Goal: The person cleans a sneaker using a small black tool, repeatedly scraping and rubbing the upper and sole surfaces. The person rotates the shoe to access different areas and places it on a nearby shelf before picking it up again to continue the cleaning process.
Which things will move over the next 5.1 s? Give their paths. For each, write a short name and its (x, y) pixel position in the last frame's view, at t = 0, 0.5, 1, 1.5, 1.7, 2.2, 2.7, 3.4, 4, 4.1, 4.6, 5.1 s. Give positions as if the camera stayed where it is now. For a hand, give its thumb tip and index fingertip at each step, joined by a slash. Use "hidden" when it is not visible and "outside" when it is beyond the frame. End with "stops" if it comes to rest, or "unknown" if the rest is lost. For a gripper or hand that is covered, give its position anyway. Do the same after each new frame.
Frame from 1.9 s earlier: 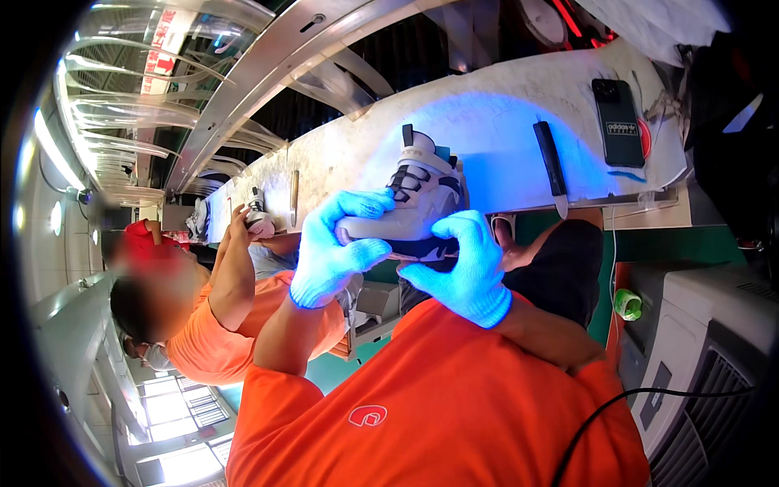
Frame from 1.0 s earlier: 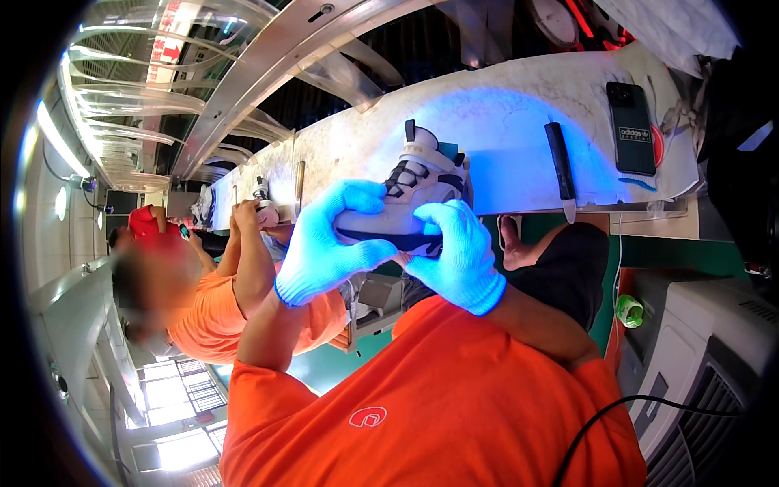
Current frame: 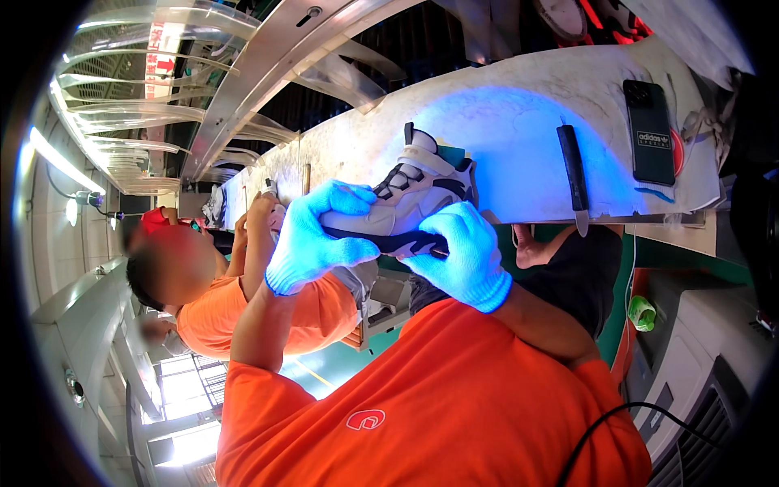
white and black sneaker with pink sole: (404, 203) (402, 200) (406, 192) (409, 192) (408, 189) (407, 182) (412, 200) (402, 202) stops
left hand: (376, 255)/(365, 213) (369, 247)/(362, 207) (390, 241)/(364, 188) (387, 240)/(362, 192) (381, 239)/(361, 194) (388, 235)/(367, 181) (408, 252)/(380, 194) (382, 261)/(362, 200) (366, 234)/(367, 187) (373, 237)/(370, 191) (374, 241)/(375, 192) (387, 236)/(383, 196)
right hand: (407, 258)/(426, 226) (400, 253)/(418, 205) (399, 243)/(423, 187) (418, 252)/(443, 231) (424, 238)/(448, 217) (426, 235)/(454, 211) (420, 286)/(450, 268) (424, 250)/(444, 190) (410, 247)/(413, 186) (410, 246)/(412, 186) (414, 249)/(416, 192) (411, 247)/(413, 193)

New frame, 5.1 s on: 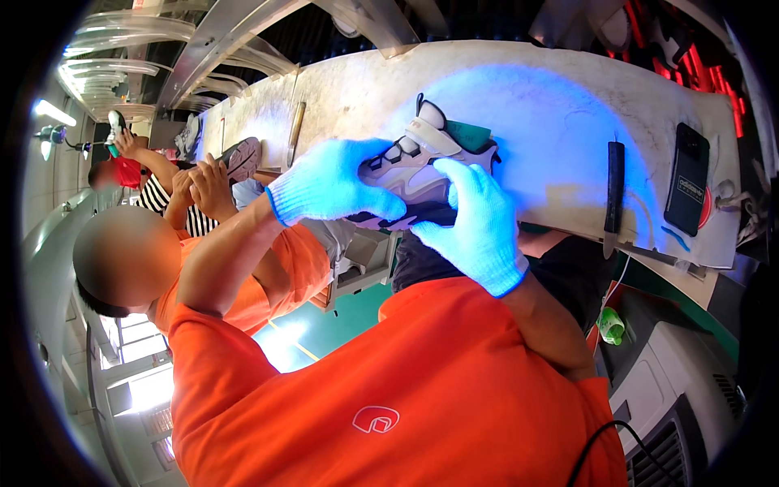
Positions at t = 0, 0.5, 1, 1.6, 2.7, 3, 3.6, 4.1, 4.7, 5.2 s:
white and black sneaker with pink sole: (420, 173) (428, 173) (427, 167) (468, 204) (415, 243) (443, 242) (479, 255) (477, 250) (468, 248) (513, 193)
left hand: (398, 211)/(395, 158) (407, 213)/(389, 153) (441, 201)/(395, 145) (431, 263)/(426, 166) (422, 321)/(394, 292) (412, 334)/(409, 315) (480, 346)/(471, 305) (484, 348)/(489, 301) (467, 318)/(451, 273) (507, 260)/(508, 216)
right hand: (419, 225)/(438, 165) (417, 223)/(432, 169) (417, 218)/(440, 151) (496, 246)/(532, 183) (371, 328)/(399, 249) (409, 344)/(425, 268) (473, 354)/(479, 325) (491, 346)/(479, 309) (435, 327)/(427, 294) (530, 294)/(562, 243)

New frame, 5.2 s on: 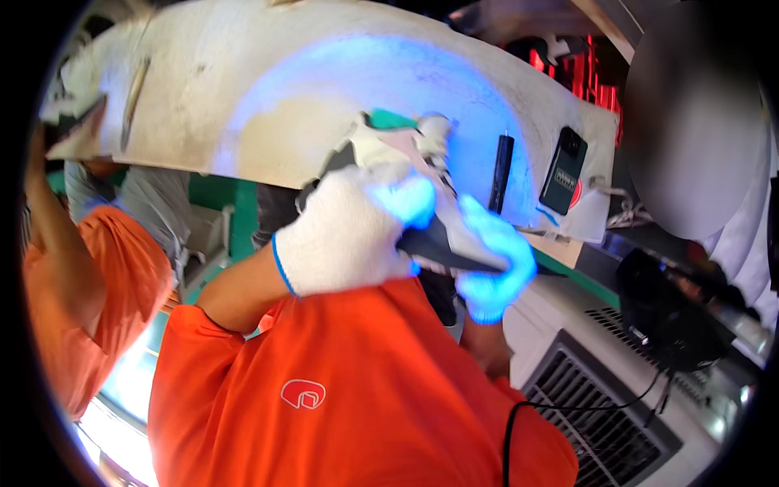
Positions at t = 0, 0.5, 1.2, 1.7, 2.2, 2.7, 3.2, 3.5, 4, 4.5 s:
white and black sneaker with pink sole: (414, 183) (406, 163) (407, 160) (396, 154) (402, 131) (439, 138) (462, 181) (455, 215) (452, 237) (466, 231)
left hand: (408, 252)/(413, 209) (366, 212)/(369, 176) (384, 215)/(378, 175) (393, 208)/(398, 165) (333, 109)/(364, 68) (405, 202)/(401, 93) (404, 244)/(390, 120) (385, 257)/(389, 143) (384, 273)/(395, 171) (393, 263)/(421, 157)
right hand: (442, 283)/(469, 233) (417, 228)/(444, 167) (412, 223)/(446, 169) (417, 180)/(426, 149) (488, 107)/(465, 116) (498, 115)/(473, 72) (511, 234)/(498, 94) (468, 328)/(523, 138) (456, 318)/(512, 180) (472, 291)/(528, 188)

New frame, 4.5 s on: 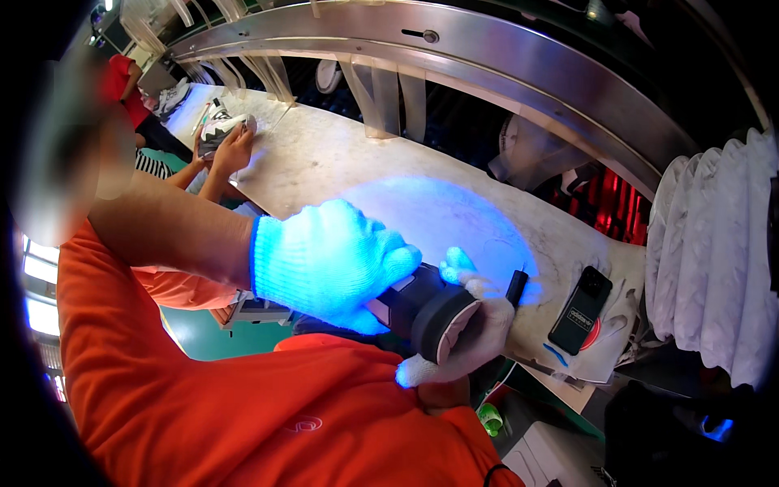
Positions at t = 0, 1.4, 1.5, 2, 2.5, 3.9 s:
white and black sneaker with pink sole: (424, 309) (460, 333) (436, 349) (434, 306) (402, 303) (370, 208)
black-handled knife: (515, 295) (515, 295) (515, 295) (515, 295) (515, 295) (426, 195)
left hand: (374, 321)/(411, 255) (427, 349)/(446, 300) (414, 374)/(427, 337) (404, 366)/(413, 353) (372, 338)/(374, 276) (333, 268)/(359, 174)
right hand: (407, 347)/(472, 285) (473, 361)/(528, 294) (469, 384)/(507, 312) (482, 364)/(504, 292) (412, 361)/(465, 306) (506, 146)/(469, 151)

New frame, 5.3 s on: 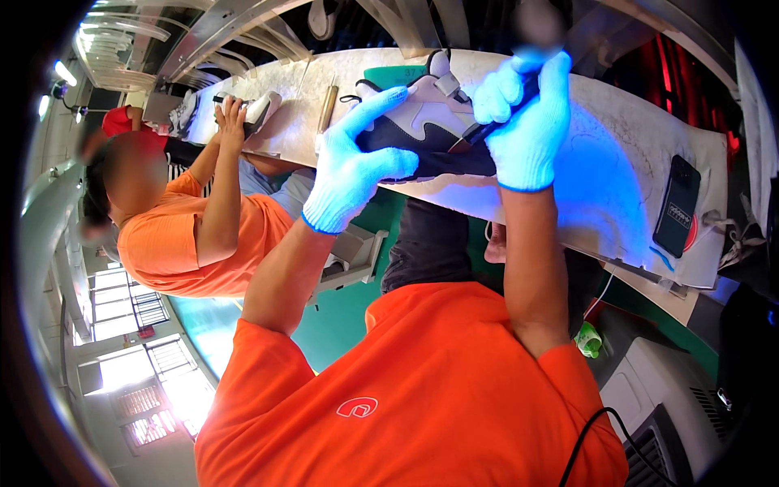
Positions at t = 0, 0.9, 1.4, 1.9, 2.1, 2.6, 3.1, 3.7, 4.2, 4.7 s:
white and black sneaker with pink sole: (420, 124) (415, 134) (414, 135) (414, 142) (435, 149) (418, 155) (416, 132) (455, 133) (492, 170) (503, 176)
black-handled knife: (489, 119) (472, 126) (451, 133) (456, 123) hidden hidden hidden (572, 186) (578, 178) (601, 178)
left hand: (410, 165)/(403, 95) (414, 175)/(393, 92) (417, 174)/(379, 87) (419, 180)/(367, 96) (417, 185)/(364, 106) (429, 192)/(362, 116) (426, 167)/(375, 103) (503, 153)/(510, 91) (438, 200)/(442, 133) (493, 225)/(524, 121)
right hand: (568, 58)/(522, 65) (517, 44)/(483, 63) (479, 47)/(459, 71) (455, 84)/(436, 99) (481, 120)/(472, 99) (449, 191)/(460, 134) (441, 164)/(454, 129) (566, 139)/(562, 136) (540, 149)/(548, 153) (612, 117)/(604, 123)

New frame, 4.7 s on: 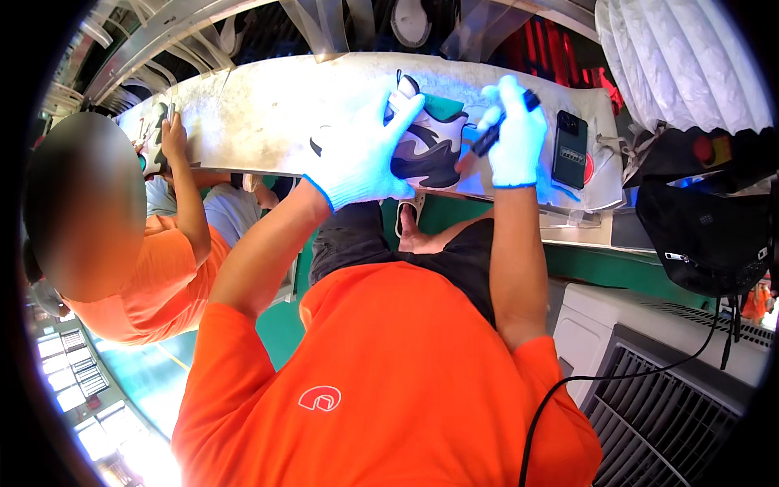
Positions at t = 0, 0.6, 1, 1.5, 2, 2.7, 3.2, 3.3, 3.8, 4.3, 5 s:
black-handled knife: (493, 134) (473, 130) (456, 134) (447, 113) (456, 137) (457, 138) (460, 148) (460, 147) (457, 151) (460, 147) hidden
left hand: (404, 190)/(421, 97) (393, 184)/(401, 94) (395, 187)/(410, 116) (405, 189)/(412, 115) (408, 188)/(410, 117) (406, 189)/(413, 137) (400, 189)/(413, 136) (402, 190)/(414, 135) (412, 192)/(415, 139) (415, 194)/(416, 139) (409, 197)/(400, 155)
right hand: (495, 83)/(489, 90) (487, 74)/(475, 82) (465, 84)/(456, 94) (483, 65)/(469, 77) (493, 87)/(471, 99) (500, 88)/(476, 101) (516, 109)/(494, 118) (515, 109)/(493, 116) (517, 111)/(499, 115) (500, 97)/(487, 99) (420, 190)/(469, 113)

